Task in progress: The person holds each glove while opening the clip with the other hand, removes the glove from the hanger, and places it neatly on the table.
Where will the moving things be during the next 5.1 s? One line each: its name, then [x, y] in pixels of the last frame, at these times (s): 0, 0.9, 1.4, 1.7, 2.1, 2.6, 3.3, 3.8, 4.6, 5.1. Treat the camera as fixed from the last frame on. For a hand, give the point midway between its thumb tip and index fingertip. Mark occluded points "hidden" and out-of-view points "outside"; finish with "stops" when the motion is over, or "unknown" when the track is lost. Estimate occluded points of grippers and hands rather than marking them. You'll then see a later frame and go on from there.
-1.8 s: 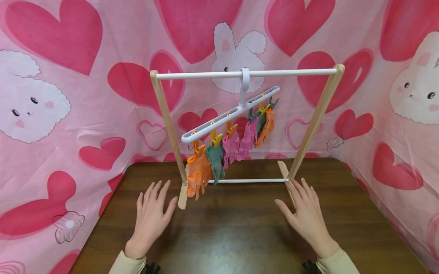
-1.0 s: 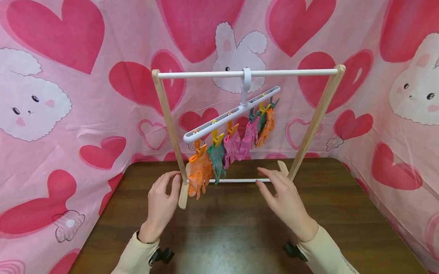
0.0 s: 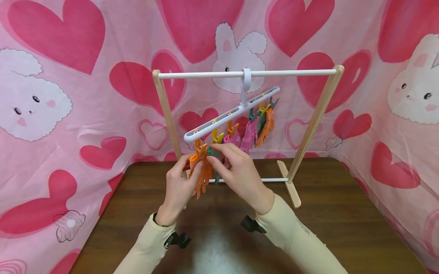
orange knit glove: [202, 172] [205, 177] [208, 185] [207, 184] [206, 181] [204, 184] [197, 186] [192, 187] [178, 191] [168, 190]
left hand: [200, 162] [197, 162] [198, 163] [198, 164] [199, 166] [198, 170] [191, 174] [187, 177] [172, 182] [159, 185]
right hand: [209, 156] [200, 145] [196, 146] [194, 145] [194, 145] [196, 146] [194, 148] [200, 153] [222, 172] [234, 182]

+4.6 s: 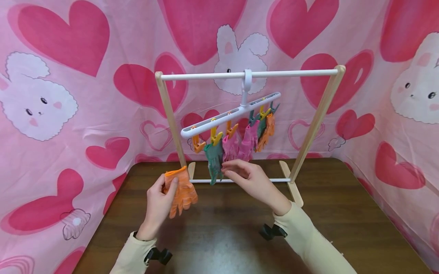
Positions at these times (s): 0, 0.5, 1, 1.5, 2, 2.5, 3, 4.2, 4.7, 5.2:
orange knit glove: [181, 190] [171, 189] [160, 187] [149, 182] [147, 173] [145, 190] [150, 191] stops
left hand: [175, 182] [162, 185] [151, 183] [138, 177] [144, 174] [160, 188] [168, 197] [173, 193] [186, 181] [198, 167]
right hand: [224, 172] [236, 182] [245, 189] [254, 189] [258, 190] [258, 192] [258, 192] [253, 191] [250, 182] [243, 168]

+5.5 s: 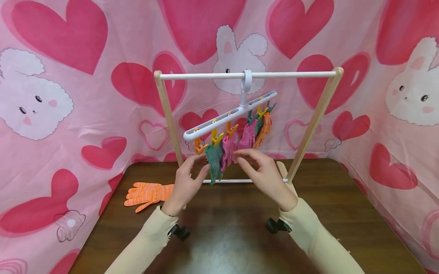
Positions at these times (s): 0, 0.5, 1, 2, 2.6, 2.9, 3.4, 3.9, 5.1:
green knit glove: [215, 160] [216, 159] [214, 160] [221, 170] [220, 171] [217, 171] [214, 173] [210, 175] [200, 181]
left hand: [208, 162] [214, 153] [214, 153] [214, 156] [216, 157] [214, 160] [210, 163] [206, 166] [198, 173]
right hand: [236, 158] [227, 136] [218, 134] [215, 135] [215, 135] [215, 134] [216, 135] [219, 136] [244, 157]

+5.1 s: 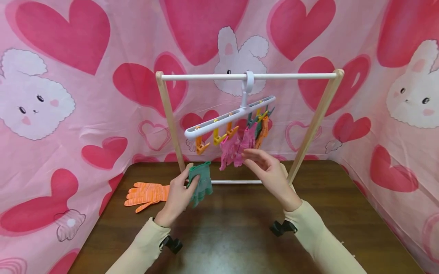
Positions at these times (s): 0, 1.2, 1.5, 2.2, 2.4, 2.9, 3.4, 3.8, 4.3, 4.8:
green knit glove: [201, 182] [206, 193] [207, 197] [212, 199] [213, 199] [213, 198] [217, 201] stops
left hand: [198, 174] [217, 198] [222, 204] [224, 207] [225, 207] [225, 205] [226, 198] [218, 179] [217, 159] [226, 151]
right hand: [245, 158] [260, 178] [260, 179] [260, 182] [260, 183] [259, 184] [260, 181] [258, 176] [253, 165] [244, 148]

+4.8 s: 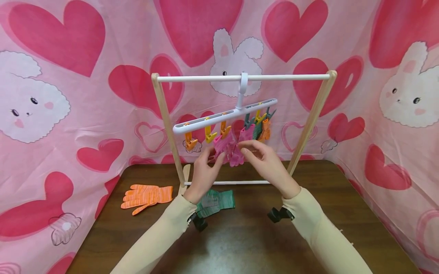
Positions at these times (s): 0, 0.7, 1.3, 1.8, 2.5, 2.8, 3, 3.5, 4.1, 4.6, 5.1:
pink knit glove: [224, 148] [227, 154] [227, 157] [228, 158] [224, 161] [221, 164] [220, 166] [217, 171] [219, 176] [233, 176] [251, 174]
left hand: [223, 151] [222, 149] [223, 151] [223, 152] [221, 159] [217, 161] [215, 162] [213, 168] [215, 174] [230, 179] [248, 179]
right hand: [240, 148] [228, 130] [226, 127] [225, 127] [227, 125] [227, 126] [227, 127] [230, 130] [244, 145] [266, 161] [281, 172]

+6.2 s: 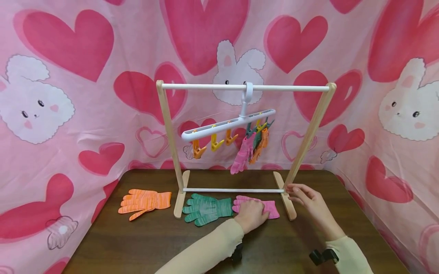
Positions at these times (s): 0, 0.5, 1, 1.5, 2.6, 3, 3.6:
left hand: [264, 216] [261, 215] [263, 207] [257, 195] [240, 158] [244, 152] [248, 147]
right hand: [293, 190] [291, 191] [289, 188] [285, 184] [274, 169] [271, 160] [260, 142]

